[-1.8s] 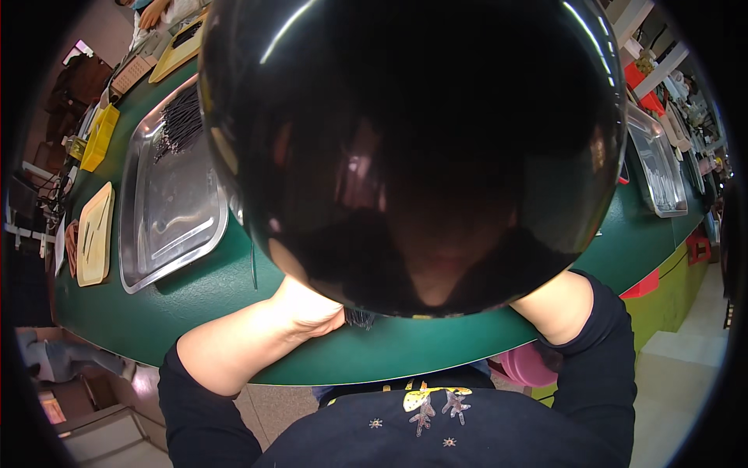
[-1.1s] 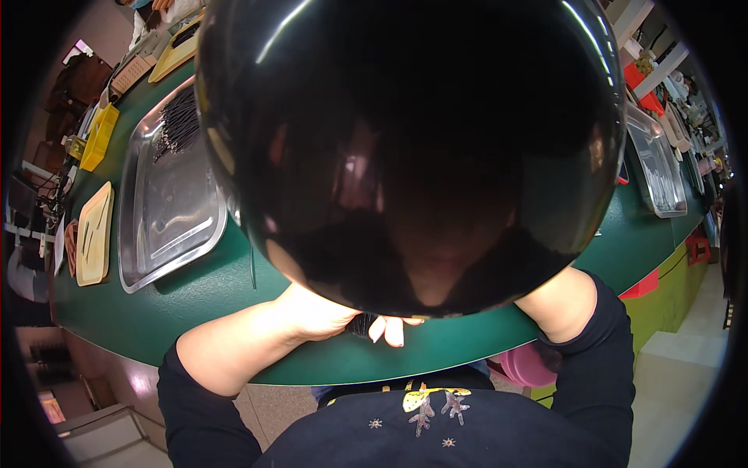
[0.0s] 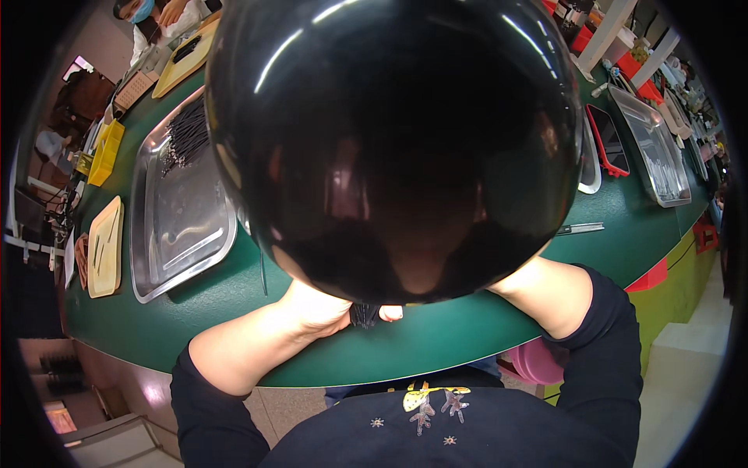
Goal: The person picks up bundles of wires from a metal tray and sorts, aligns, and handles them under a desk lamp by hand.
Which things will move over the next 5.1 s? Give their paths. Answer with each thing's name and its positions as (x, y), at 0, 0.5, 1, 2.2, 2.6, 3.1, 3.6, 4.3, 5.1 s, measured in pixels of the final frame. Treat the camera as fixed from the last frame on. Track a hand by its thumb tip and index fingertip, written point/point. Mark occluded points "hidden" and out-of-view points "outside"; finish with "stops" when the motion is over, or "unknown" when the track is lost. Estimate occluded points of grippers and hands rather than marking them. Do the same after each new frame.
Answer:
bundle of black wires: (365, 315) (361, 300) (342, 290) (364, 317) (370, 314) (369, 308) (356, 270) (365, 314) (370, 311)
left hand: (387, 261)/(390, 264) (391, 262)/(394, 261) (398, 271)/(392, 276) (394, 289)/(400, 292) (388, 278)/(403, 277) (383, 268)/(407, 266) (402, 258)/(412, 268) (392, 268)/(407, 270) (376, 269)/(402, 283)
right hand: (396, 212)/(392, 234) (438, 181)/(401, 203) (417, 193)/(407, 198) (412, 267)/(394, 246) (416, 217)/(419, 242) (402, 242)/(394, 255) (402, 211)/(401, 219) (397, 233)/(399, 244) (422, 212)/(424, 241)

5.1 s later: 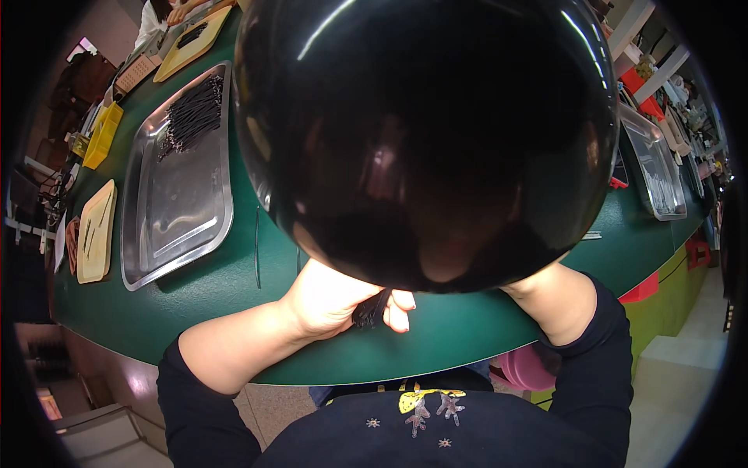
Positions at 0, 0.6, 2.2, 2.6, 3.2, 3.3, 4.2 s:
bundle of black wires: (370, 309) (343, 278) (372, 310) (364, 305) (361, 309) (359, 310) hidden
left hand: (379, 266)/(404, 282) (396, 269)/(399, 278) (396, 262)/(416, 282) (387, 251)/(405, 271) (387, 260)/(395, 260) (386, 258)/(394, 259) (389, 255)/(408, 283)
right hand: (429, 210)/(430, 240) (434, 175)/(428, 200) (417, 199)/(423, 234) (421, 206)/(410, 215) (406, 201)/(394, 213) (400, 208)/(390, 217) (437, 163)/(420, 200)

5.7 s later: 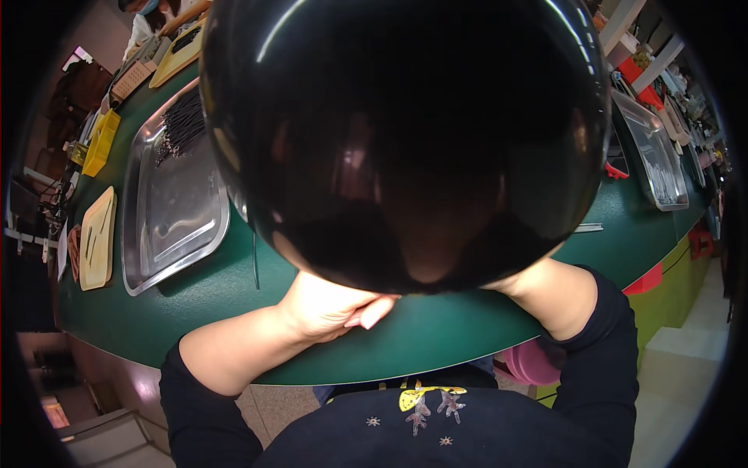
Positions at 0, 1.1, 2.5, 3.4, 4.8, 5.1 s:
bundle of black wires: hidden (370, 304) (326, 223) (319, 229) (312, 236) (319, 231)
bundle of black wires: hidden hidden (404, 191) (413, 192) (398, 229) (396, 232)
left hand: (390, 258)/(402, 267) (378, 251)/(406, 259) (343, 229)/(352, 243) (339, 223)/(351, 238) (344, 218)/(351, 227) (354, 216)/(357, 241)
right hand: (398, 232)/(397, 241) (396, 233)/(379, 240) (370, 214)/(364, 214) (374, 211)/(374, 229) (362, 240)/(364, 250) (362, 248)/(359, 257)

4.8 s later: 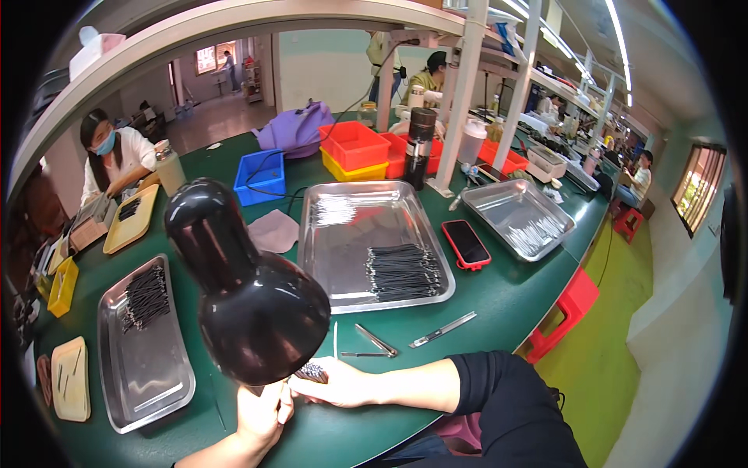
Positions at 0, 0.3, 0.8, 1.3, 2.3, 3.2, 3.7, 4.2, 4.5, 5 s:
bundle of black wires: (256, 387) (259, 383) (263, 376) (273, 368) (281, 360) (277, 352) (281, 364) (267, 392) (269, 405) (274, 405)
bundle of black wires: (311, 373) (310, 376) (310, 372) (320, 370) (328, 364) (338, 344) (335, 345) (321, 386) hidden hidden
left hand: (274, 373)/(281, 378) (279, 371)/(286, 386) (285, 368)/(292, 388) (292, 364)/(299, 384) (297, 359)/(304, 370) (294, 350)/(298, 360) (300, 366)/(311, 376) (291, 379)/(303, 381) (288, 387)/(300, 390) (294, 387)/(302, 391)
right hand: (288, 385)/(293, 392) (289, 390)/(291, 397) (292, 388)/(291, 391) (298, 387)/(296, 387) (303, 380)/(305, 384) (315, 352)/(321, 362) (317, 352)/(310, 361) (303, 358)/(301, 364) (310, 357)/(300, 362) (314, 358)/(300, 347)

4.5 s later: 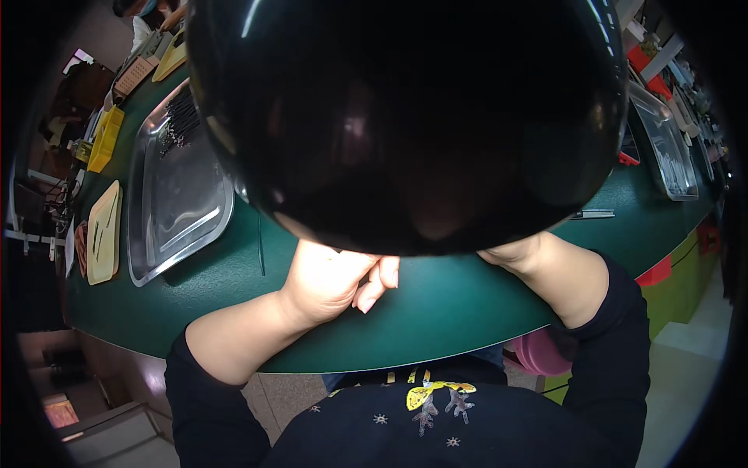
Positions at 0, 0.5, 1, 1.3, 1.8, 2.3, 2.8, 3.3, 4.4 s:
bundle of black wires: (338, 250) (345, 251) (343, 246) (344, 246) (346, 246) (369, 187) (380, 179) (357, 182) (362, 193)
bundle of black wires: hidden hidden hidden hidden hidden (505, 178) (482, 165) (456, 195) (470, 174)
left hand: (376, 226)/(391, 234) (385, 227)/(393, 236) (382, 218)/(396, 238) (379, 213)/(396, 235) (383, 215)/(398, 243) (412, 198)/(418, 230) (415, 186)/(428, 211) (390, 178)/(396, 204) (400, 195)/(402, 219)
right hand: (438, 185)/(415, 189) (435, 188)/(419, 164) (446, 171)/(426, 156) (447, 175)/(425, 159) (430, 186)/(417, 160) (451, 184)/(443, 166) (439, 181)/(438, 177) (417, 203)/(422, 212) (437, 175)/(436, 193)

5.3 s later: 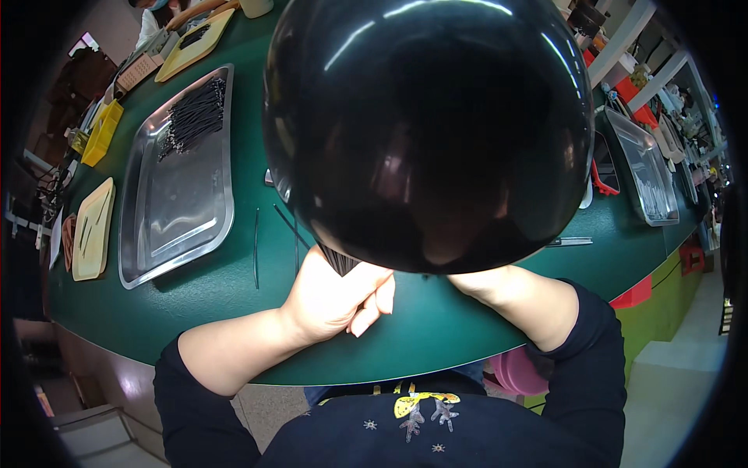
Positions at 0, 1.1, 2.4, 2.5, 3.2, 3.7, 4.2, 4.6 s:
bundle of black wires: (340, 262) (348, 264) (347, 265) (346, 265) (341, 273) (347, 278) (364, 294) (378, 306)
bundle of black wires: (430, 276) (446, 290) hidden hidden hidden hidden hidden hidden
left hand: (383, 257)/(396, 275) (385, 255)/(404, 278) (385, 253)/(405, 272) (383, 250)/(403, 270) (380, 257)/(381, 285) (381, 256)/(379, 269) (387, 244)/(400, 254) (377, 243)/(401, 268)
right hand: (408, 213)/(402, 239) (438, 194)/(427, 212) (411, 226)/(418, 254) (414, 221)/(418, 250) (415, 229)/(433, 256) (420, 212)/(408, 223) (406, 228)/(397, 239) (413, 221)/(408, 241)

